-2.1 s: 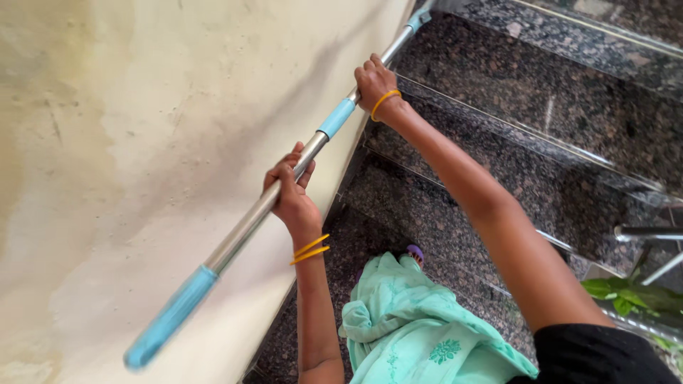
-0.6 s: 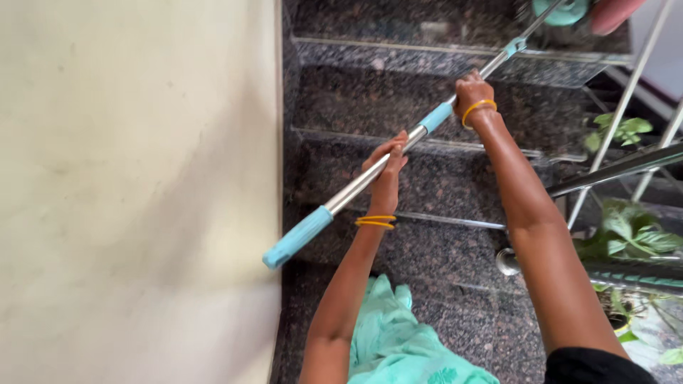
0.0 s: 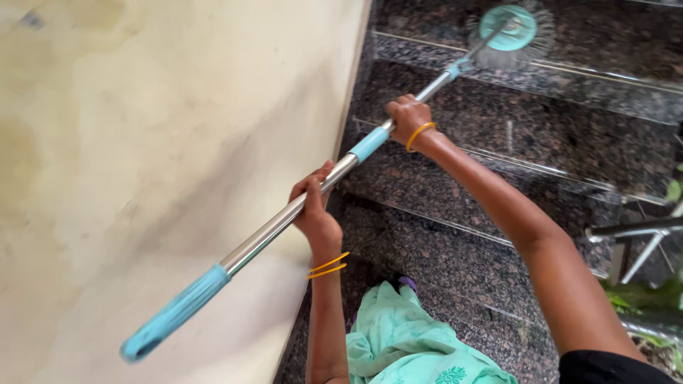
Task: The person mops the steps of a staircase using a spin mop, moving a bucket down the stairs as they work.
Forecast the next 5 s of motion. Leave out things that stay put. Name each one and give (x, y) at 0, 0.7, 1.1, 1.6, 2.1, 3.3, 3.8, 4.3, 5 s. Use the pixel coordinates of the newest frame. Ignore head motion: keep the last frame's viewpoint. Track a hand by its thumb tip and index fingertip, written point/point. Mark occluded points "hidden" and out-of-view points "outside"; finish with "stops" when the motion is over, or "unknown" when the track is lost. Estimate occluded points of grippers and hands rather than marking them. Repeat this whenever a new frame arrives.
spin mop with steel and light blue handle: (369, 144) (331, 133) (341, 144) (437, 139) (551, 129) (514, 141) (417, 162) (438, 137) outside
left hand: (311, 181)/(318, 178) (293, 172)/(300, 167) (279, 171)/(290, 172) (374, 136)/(382, 140) (503, 129)/(510, 129) (459, 142)/(463, 145) (370, 167)/(370, 162) (466, 163)/(432, 124) outside
right hand: (392, 123)/(398, 118) (351, 113)/(351, 107) (372, 127)/(375, 122) (467, 133)/(475, 129) (573, 123)/(584, 120) (543, 137)/(550, 132) (443, 156)/(446, 152) (465, 134)/(478, 129) (588, 72)/(614, 38)

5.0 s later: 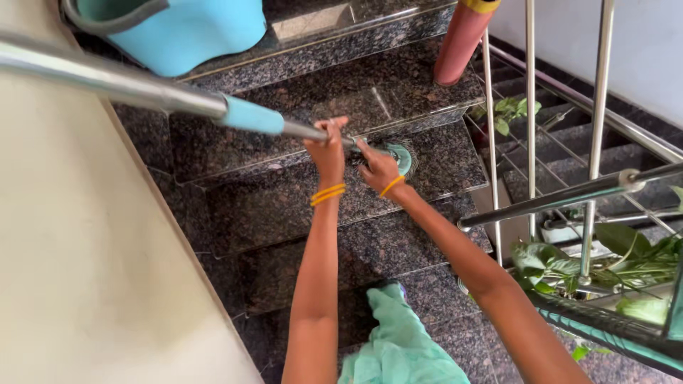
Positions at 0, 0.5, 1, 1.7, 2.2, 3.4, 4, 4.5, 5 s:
spin mop with steel and light blue handle: (254, 117) (271, 152) (288, 103) (301, 63) (296, 114) (287, 125) (270, 201) (248, 224) (341, 165)
tall pink plant vase with yellow rim: (463, 38) (463, 38) (463, 38) (461, 52) (463, 52) (381, 67) stops
left hand: (333, 123)/(340, 127) (338, 140)/(344, 146) (348, 108)/(353, 112) (370, 77)/(376, 80) (365, 98)/(369, 99) (354, 112)/(355, 107) (174, 196)/(205, 223) (44, 328)/(118, 329) (306, 185)/(319, 201)
right hand: (361, 170)/(359, 141) (368, 175)/(373, 169) (420, 116)/(424, 118) (477, 21)/(476, 18) (465, 19)/(470, 18) (377, 121)/(364, 103) (329, 186)/(323, 178) (329, 151)/(336, 151) (360, 129)/(370, 124)

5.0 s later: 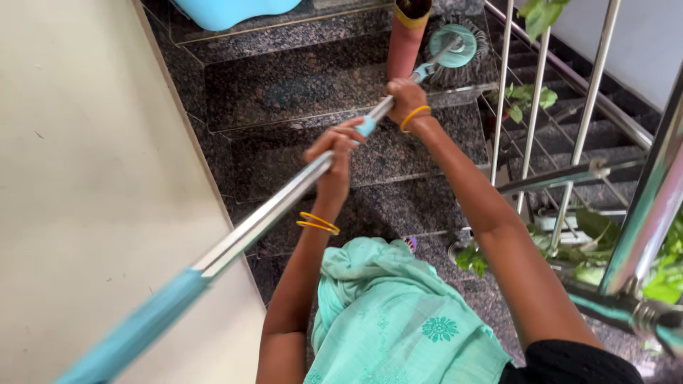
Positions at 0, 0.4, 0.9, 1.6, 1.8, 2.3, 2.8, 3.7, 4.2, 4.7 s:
spin mop with steel and light blue handle: (364, 127) (365, 107) (352, 125) (374, 112) (329, 112) (321, 133) (298, 123) (313, 16) outside outside
tall pink plant vase with yellow rim: (407, 38) (407, 38) (407, 38) (407, 38) (407, 38) (407, 38) (407, 38) (407, 41) (414, 46) (470, 39)
left hand: (341, 135)/(349, 148) (351, 103)/(362, 109) (332, 118)/(343, 126) (358, 106)/(367, 116) (306, 93)/(312, 108) (300, 101)/(290, 120) (339, 110)/(341, 106) (366, 44)/(364, 57) (379, 31)/(378, 47) (382, 33)/(381, 40)
right hand: (382, 100)/(390, 97) (403, 83)/(403, 79) (390, 101)/(397, 104) (406, 97)/(409, 90) (378, 95)/(389, 97) (345, 137)/(347, 136) (355, 142)/(361, 127) (424, 17)/(421, 25) (442, 25)/(441, 25) (515, 21)/(515, 24)

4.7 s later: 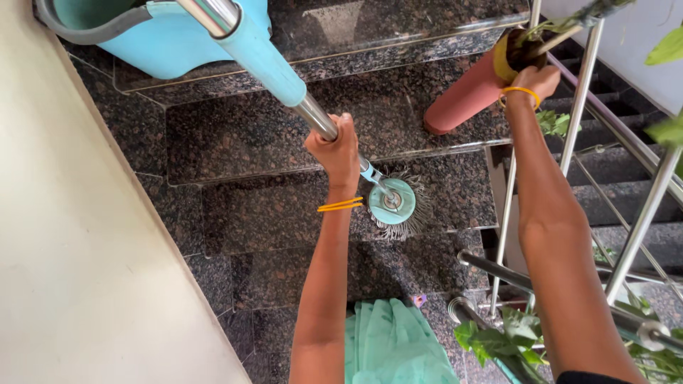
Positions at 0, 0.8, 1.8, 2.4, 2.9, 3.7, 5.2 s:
spin mop with steel and light blue handle: (263, 62) (288, 71) (284, 86) (180, 252) outside (192, 99) (253, 100)
tall pink plant vase with yellow rim: (476, 87) (486, 87) (493, 77) stops
left hand: (348, 116)/(346, 126) (364, 120)/(361, 130) (356, 129)/(351, 137) (214, 254)/(225, 273) outside outside (256, 35)/(248, 14)
right hand: (535, 70)/(535, 73) (530, 68)/(534, 63) (440, 156)/(449, 148) (310, 230)/(310, 225) (216, 216)/(224, 217) outside (344, 17)/(341, 10)

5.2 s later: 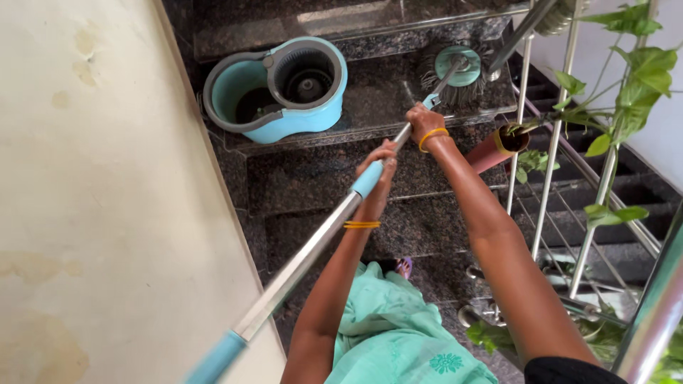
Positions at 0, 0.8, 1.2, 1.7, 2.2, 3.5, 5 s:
spin mop with steel and light blue handle: (367, 179) (338, 140) (380, 134) (413, 148) (387, 155) (265, 200) (230, 208)
left hand: (394, 161)/(394, 154) (383, 125)/(385, 123) (417, 117)/(418, 111) (445, 122)/(446, 120) (424, 133)/(426, 129) (283, 176)/(284, 172) (258, 183)/(265, 184)
right hand: (411, 125)/(410, 121) (412, 115)/(421, 118) (442, 102)/(450, 106) (450, 106)/(463, 103) (447, 122)/(453, 122) (315, 139)/(316, 136) (317, 156)/(324, 152)

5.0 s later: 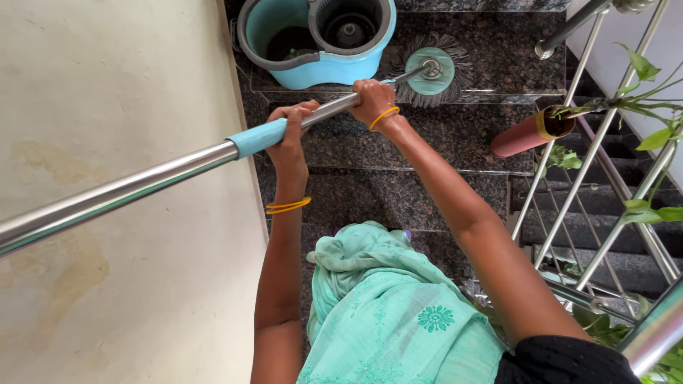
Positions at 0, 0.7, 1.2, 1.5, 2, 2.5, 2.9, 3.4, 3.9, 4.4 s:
spin mop with steel and light blue handle: (258, 138) (275, 135) (263, 117) (273, 90) outside outside outside (98, 66) (177, 45) (138, 13)
left hand: (296, 110)/(304, 113) (295, 116)/(303, 115) (284, 98)/(290, 108) (313, 58)/(308, 72) outside outside outside outside outside outside
right hand: (350, 102)/(358, 99) (360, 107)/(365, 104) (359, 96)/(365, 97) (378, 58)/(388, 67) outside outside outside outside outside outside

